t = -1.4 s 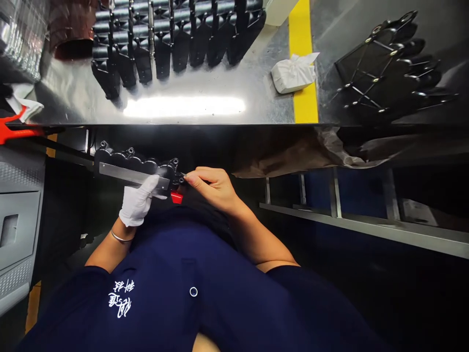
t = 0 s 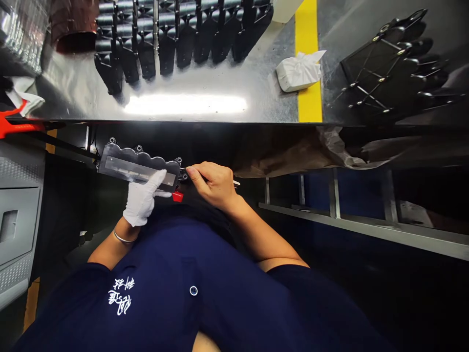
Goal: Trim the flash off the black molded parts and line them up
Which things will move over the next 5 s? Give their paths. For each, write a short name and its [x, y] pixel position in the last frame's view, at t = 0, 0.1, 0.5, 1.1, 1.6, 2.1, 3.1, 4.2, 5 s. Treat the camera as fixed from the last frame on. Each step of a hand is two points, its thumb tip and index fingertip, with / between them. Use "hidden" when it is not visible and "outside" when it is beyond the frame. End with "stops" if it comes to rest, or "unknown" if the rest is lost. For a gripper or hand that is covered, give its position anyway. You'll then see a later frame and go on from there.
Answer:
black molded plastic housing: [139, 169] [139, 169] [150, 170] [159, 172] [160, 173] [168, 182] [173, 201] [172, 194] [173, 193]
slim metal trimming knife: [210, 177] [209, 177] [217, 178] [225, 170] [217, 174] [210, 181] [202, 184] [193, 182] [192, 181]
left hand: [164, 184]/[162, 171] [163, 181]/[162, 171] [167, 176]/[167, 177] [171, 175]/[174, 169] [170, 175]/[174, 173] [164, 163]/[176, 172] [181, 181]/[172, 191] [175, 174]/[168, 183] [176, 173]/[169, 182]
right hand: [188, 169]/[187, 175] [187, 170]/[186, 175] [186, 195]/[193, 200] [188, 187]/[196, 186] [190, 192]/[201, 195] [185, 198]/[175, 178] [186, 185]/[183, 188] [187, 181]/[191, 192] [191, 181]/[192, 191]

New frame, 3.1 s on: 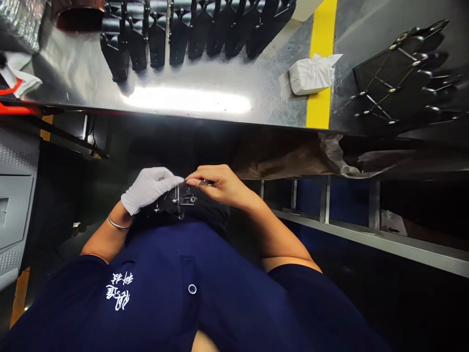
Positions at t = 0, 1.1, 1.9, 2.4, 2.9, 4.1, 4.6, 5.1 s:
black molded plastic housing: [174, 198] [176, 191] [177, 189] [179, 193] [181, 194] [182, 184] [179, 182] [173, 182]
slim metal trimming knife: [205, 182] [196, 180] [196, 179] [216, 194] [207, 194] [207, 180] [203, 182] [213, 172]
left hand: [184, 178]/[173, 188] [179, 170]/[170, 180] [180, 170]/[171, 178] [183, 175]/[172, 183] [184, 175]/[173, 183] [183, 160]/[164, 179] [178, 154]/[165, 175] [171, 152]/[168, 171]
right hand: [189, 182]/[185, 185] [191, 179]/[194, 190] [195, 179]/[195, 189] [209, 192]/[207, 204] [189, 205]/[209, 200] [189, 189]/[197, 181] [200, 185]/[199, 193] [197, 166]/[197, 172]

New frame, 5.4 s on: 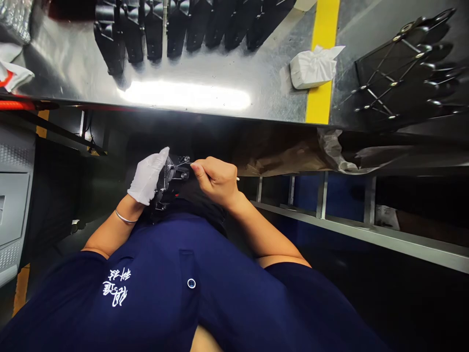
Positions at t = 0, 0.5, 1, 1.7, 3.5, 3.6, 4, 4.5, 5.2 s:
black molded plastic housing: [171, 179] [172, 175] [179, 175] [169, 168] outside stops
black molded plastic housing: [412, 69] [412, 69] [412, 69] [412, 69] [325, 49] [248, 101] [189, 141] [184, 144] [183, 148]
slim metal trimming knife: [207, 170] [207, 174] [211, 182] [205, 178] [352, 123] [286, 147] [324, 58] [284, 90] [232, 134]
folded white wiping cloth: [313, 67] [313, 67] [313, 67] [313, 67] [313, 67] [313, 67] [303, 60] [197, 102] [192, 115]
left hand: [167, 150]/[166, 168] [168, 148]/[160, 169] [176, 151]/[167, 166] [154, 140]/[157, 159] [242, 114]/[227, 104] [228, 111]/[229, 109] [172, 132]/[197, 130] [173, 132]/[198, 131] [168, 129]/[197, 128]
right hand: [192, 166]/[191, 173] [193, 171]/[192, 181] [213, 185]/[203, 198] [175, 187]/[180, 175] [279, 126]/[291, 99] [236, 150]/[239, 125] [284, 68]/[302, 48] [197, 121]/[193, 102] [198, 124]/[194, 104]

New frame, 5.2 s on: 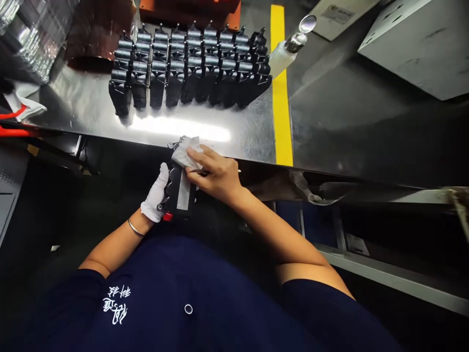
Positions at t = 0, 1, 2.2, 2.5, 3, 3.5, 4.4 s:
black molded plastic housing: [181, 186] [181, 184] [183, 176] [180, 173] stops
slim metal trimming knife: [220, 171] [213, 185] [228, 153] [231, 148] [230, 154] [230, 153] [230, 165]
folded white wiping cloth: [187, 153] [178, 175] [267, 127] stops
left hand: [166, 162]/[190, 163] [162, 160]/[187, 163] [185, 171]/[178, 151] [183, 171]/[178, 151] [182, 170]/[179, 154] stops
right hand: [192, 160]/[189, 144] [182, 181]/[177, 163] [203, 142]/[205, 148] [201, 140]/[206, 147] [205, 144]/[210, 150] [204, 144]/[209, 150] [201, 161]/[205, 166]

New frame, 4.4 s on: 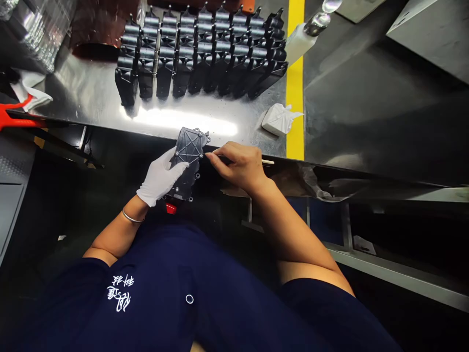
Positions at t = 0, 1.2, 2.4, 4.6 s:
black molded plastic housing: [186, 164] [186, 160] [186, 161] [164, 175]
slim metal trimming knife: [238, 158] [241, 150] [237, 160] [186, 194]
left hand: [189, 163]/[188, 147] [188, 161]/[186, 143] [187, 162]/[187, 144] [156, 175]/[158, 164]
right hand: [208, 154]/[213, 160] [205, 151]/[216, 156] [210, 152]/[214, 158] [179, 194]/[172, 188]

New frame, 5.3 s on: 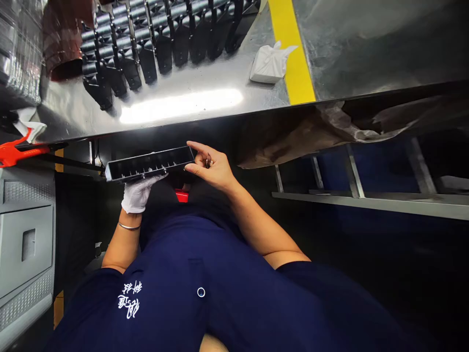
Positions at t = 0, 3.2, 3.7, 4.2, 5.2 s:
black molded plastic housing: [150, 163] hidden [123, 157] [147, 159] [161, 190]
slim metal trimming knife: [207, 161] [180, 177] [189, 165] [183, 188] [201, 154]
right hand: [185, 166]/[185, 146] [170, 176]/[169, 174] [180, 165]/[178, 164] [178, 192]/[175, 189] [193, 158]/[192, 156]

